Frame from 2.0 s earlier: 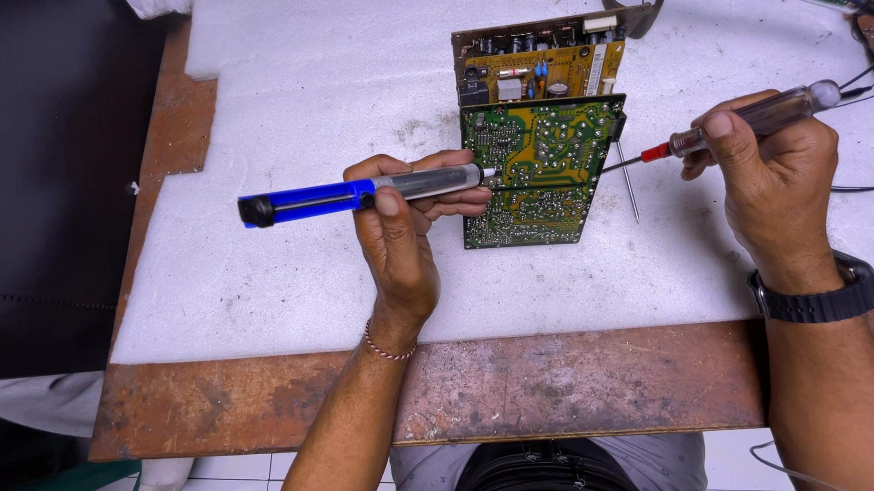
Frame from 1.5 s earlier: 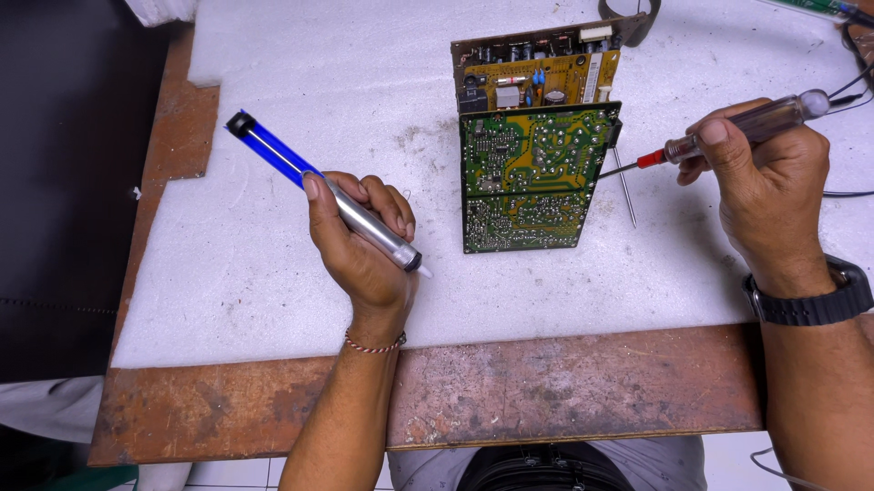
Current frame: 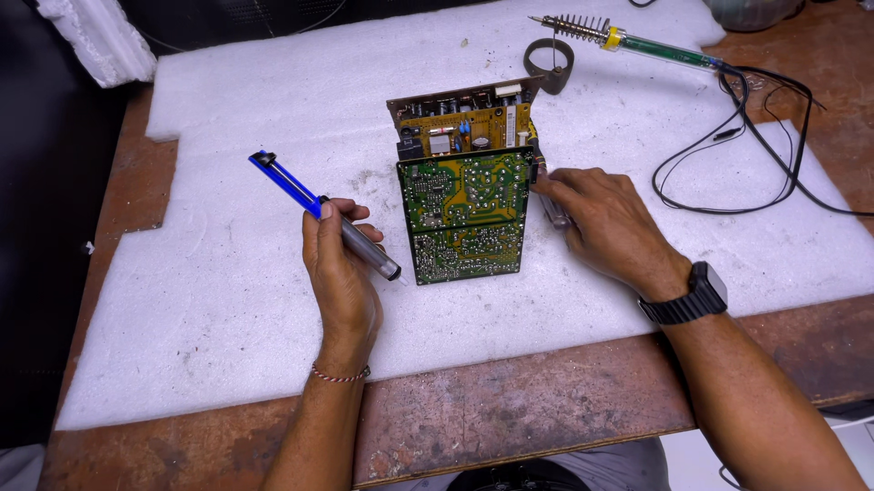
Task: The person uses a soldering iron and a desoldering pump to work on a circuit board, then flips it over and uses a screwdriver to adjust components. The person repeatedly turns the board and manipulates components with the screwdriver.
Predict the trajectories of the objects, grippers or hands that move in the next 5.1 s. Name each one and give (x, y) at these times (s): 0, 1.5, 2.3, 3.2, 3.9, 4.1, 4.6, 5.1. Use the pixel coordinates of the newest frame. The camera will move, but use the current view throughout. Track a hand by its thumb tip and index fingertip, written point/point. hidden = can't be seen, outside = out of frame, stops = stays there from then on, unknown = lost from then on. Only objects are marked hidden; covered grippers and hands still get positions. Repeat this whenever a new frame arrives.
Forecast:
blue and silver desoldering pump: (329, 217) (332, 212) (337, 216) (354, 210) (339, 234) stops
yellow and black screwdriver: (541, 162) (541, 162) (541, 162) (541, 162) (541, 162) (541, 162) (546, 169) (591, 113)
left hand: (327, 214)/(348, 212) (345, 215)/(353, 203) (358, 214)/(347, 195) (390, 247)/(373, 204) (404, 228)/(400, 216) (418, 235)/(415, 221) (426, 241)/(420, 221) (430, 245)/(422, 225)
right hand: (562, 226)/(533, 194) (561, 221)/(569, 203) (538, 235)/(572, 197) (556, 211)/(594, 234) (559, 194)/(593, 238) (572, 201)/(595, 233) (593, 192)/(596, 213) (619, 177)/(620, 170)

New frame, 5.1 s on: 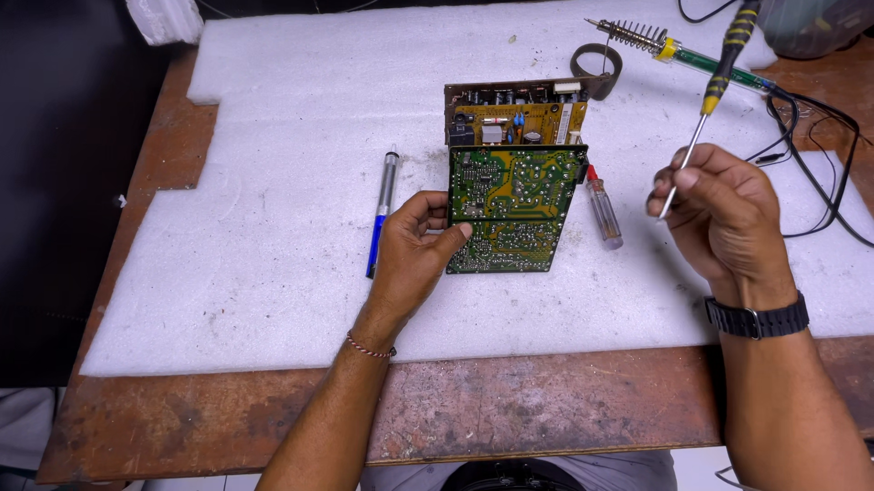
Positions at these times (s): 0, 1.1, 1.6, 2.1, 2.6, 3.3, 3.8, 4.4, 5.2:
yellow and black screwdriver: (709, 106) (682, 208) (705, 196) (695, 193) (671, 178) (679, 173) (706, 163) (655, 204) (734, 225)
green and brown circuit board: (511, 210) (512, 210) (511, 210) (514, 210) (519, 214) (520, 230) (557, 233) (561, 245) (598, 272)
left hand: (471, 234)/(466, 213) (471, 236)/(465, 213) (475, 236)/(465, 213) (478, 237)/(467, 216) (483, 240)/(467, 224) (478, 269)/(465, 244) (535, 293)/(509, 267) (507, 261)/(498, 235) (502, 269)/(514, 244)
right hand: (675, 185)/(676, 178) (608, 226)/(605, 225) (624, 224)/(625, 219) (629, 218)/(621, 227) (634, 202)/(613, 201) (633, 194)/(600, 199) (655, 186)/(622, 179) (653, 225)/(620, 261) (724, 296)/(663, 276)

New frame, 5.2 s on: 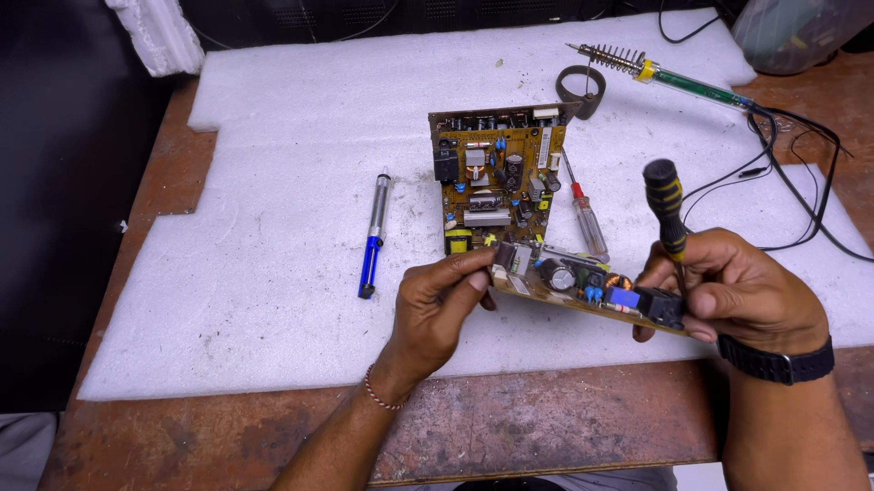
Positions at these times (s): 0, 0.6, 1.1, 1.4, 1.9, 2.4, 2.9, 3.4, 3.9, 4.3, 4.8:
yellow and black screwdriver: (676, 248) (668, 346) (632, 204) (607, 218) (597, 221) (609, 217) (555, 253) (538, 264) (535, 271) (538, 273) (563, 243)
green and brown circuit board: (580, 288) (563, 294) (525, 232) (512, 237) (504, 251) (476, 237) (480, 243) (484, 248) (485, 250) (490, 250) (468, 245)
left hand: (486, 287)/(497, 263) (487, 307)/(490, 273) (465, 296)/(432, 184) (448, 294)/(473, 234) (468, 254)/(501, 240) (433, 242)/(462, 215) (429, 244)/(446, 252) (449, 244)/(444, 256) (465, 236)/(487, 254) (467, 240)/(493, 254) (424, 232)/(410, 259)
right hand: (698, 311)/(642, 292) (688, 356)/(656, 365) (595, 260)/(594, 227) (573, 257)/(574, 229) (570, 260)/(571, 233) (580, 271)/(605, 265) (556, 284)/(552, 256) (562, 293)/(541, 268) (555, 293)/(541, 266) (556, 292)/(542, 265) (575, 269)/(567, 257)

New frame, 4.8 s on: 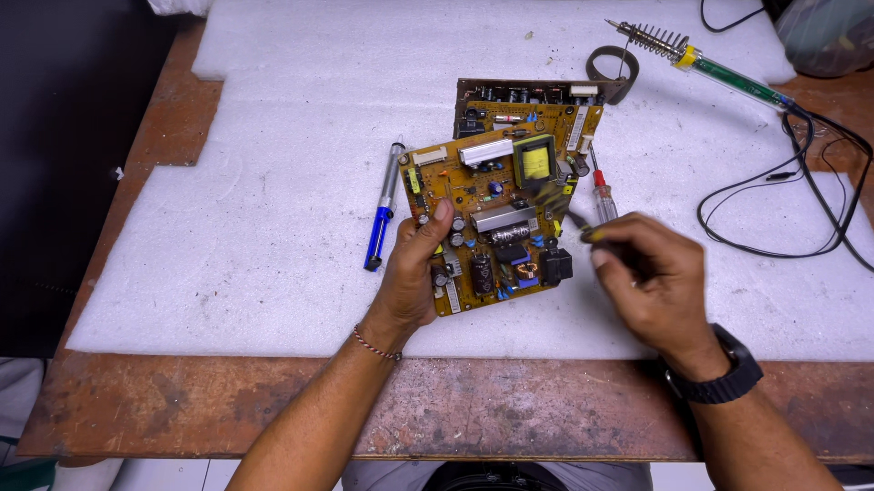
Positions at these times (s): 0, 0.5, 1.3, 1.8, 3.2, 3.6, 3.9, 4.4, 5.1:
yellow and black screwdriver: (587, 232) (677, 211) (702, 274) (699, 247) (697, 226) (698, 270) (649, 288) (631, 318) (628, 316)
green and brown circuit board: (488, 225) (503, 235) (505, 237) (503, 237) (504, 239) (511, 243) (511, 243) (511, 244) (517, 248)
left hand: (444, 208)/(424, 235) (466, 222)/(488, 209) (475, 240)/(467, 222) (479, 244)/(495, 216) (445, 213)/(489, 191) (459, 222)/(493, 215) (464, 222)/(488, 225) (471, 221)/(509, 234) (479, 227)/(512, 248)
right hand: (597, 261)/(589, 247) (656, 253)/(642, 248) (640, 265)/(631, 264) (644, 253)/(631, 249) (643, 242)/(629, 236) (649, 281)/(619, 276) (599, 290)/(577, 278) (582, 320)/(559, 309) (585, 319)/(558, 309)

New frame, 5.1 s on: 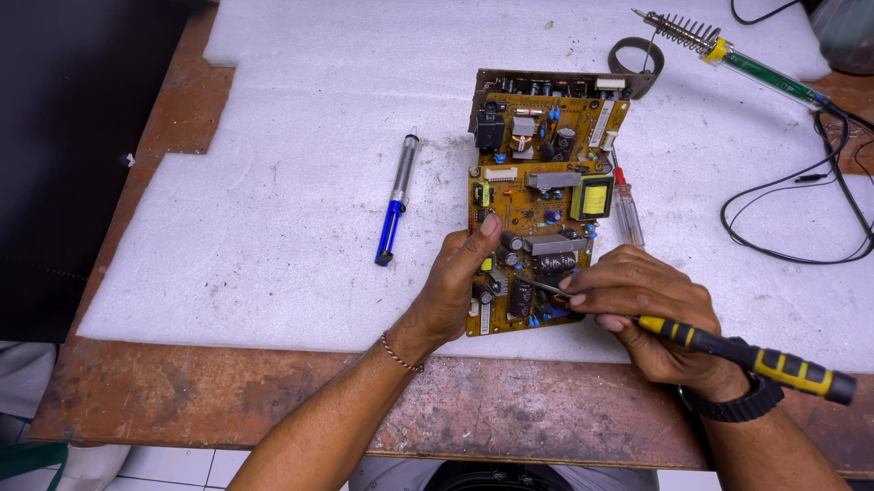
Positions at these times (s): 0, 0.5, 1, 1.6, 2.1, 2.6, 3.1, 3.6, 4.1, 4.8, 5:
yellow and black screwdriver: (653, 325) (579, 356) (553, 347) (582, 365) (566, 371) (588, 358) (665, 312) (639, 320) (629, 321) (615, 318) (610, 322)
green and brown circuit board: (535, 248) (547, 255) (555, 259) (549, 258) (546, 255) (540, 252) (552, 257) (570, 266) stops
left hand: (497, 225)/(530, 248) (517, 255)/(499, 295) (525, 254)/(533, 298) (503, 255)/(523, 291) (496, 242)/(527, 283) (501, 238)/(479, 281) (532, 269)/(541, 280) (567, 275)/(563, 299) (564, 286)/(560, 308) (557, 296)/(565, 293) (555, 297)/(558, 300)
right hand: (607, 326)/(578, 314) (559, 323)/(552, 306) (559, 304)/(537, 290) (568, 314)/(558, 314) (544, 321)/(530, 315) (563, 332)/(577, 327) (622, 261)/(621, 248) (597, 258)/(590, 246) (590, 266)/(583, 249) (625, 268)/(585, 258) (602, 264)/(582, 269)

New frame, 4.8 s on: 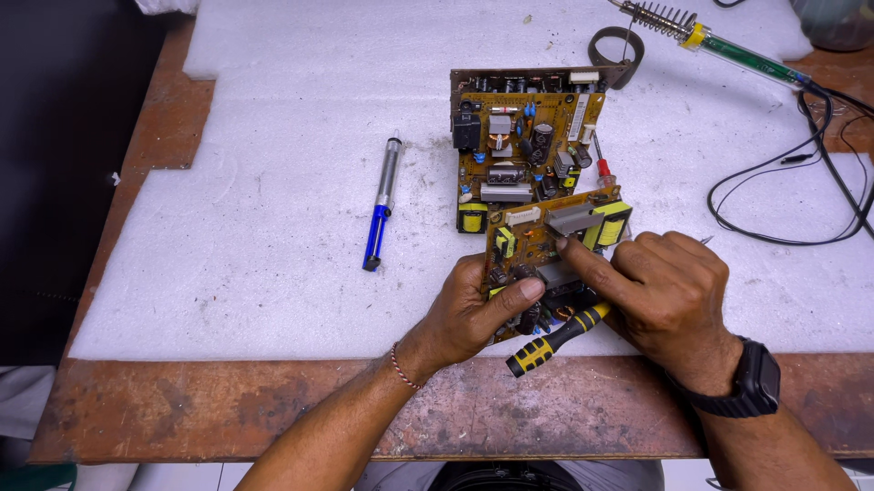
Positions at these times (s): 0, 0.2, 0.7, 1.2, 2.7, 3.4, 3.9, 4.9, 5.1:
yellow and black screwdriver: (598, 312) (593, 316) (622, 323) (607, 315) (658, 290) (650, 287) (652, 284) (655, 294) (653, 292)
green and brown circuit board: (549, 265) (549, 263) (545, 264) (546, 265) (527, 263) (531, 262) (531, 265) stops
left hand: (539, 293)/(549, 289) (537, 294)/(542, 296) (534, 287)/(551, 283) (534, 292)/(551, 277) (495, 261)/(496, 245) (508, 259)/(507, 250) (461, 265)/(457, 236) (445, 236)/(467, 231) (448, 234)/(469, 226)
right hand: (605, 262)/(566, 253) (583, 259)/(563, 264) (611, 266)/(589, 268) (574, 270)/(591, 265) (617, 243)/(627, 225) (609, 233)/(611, 200) (594, 251)/(604, 192) (594, 255)/(617, 200) (593, 256)/(614, 199)

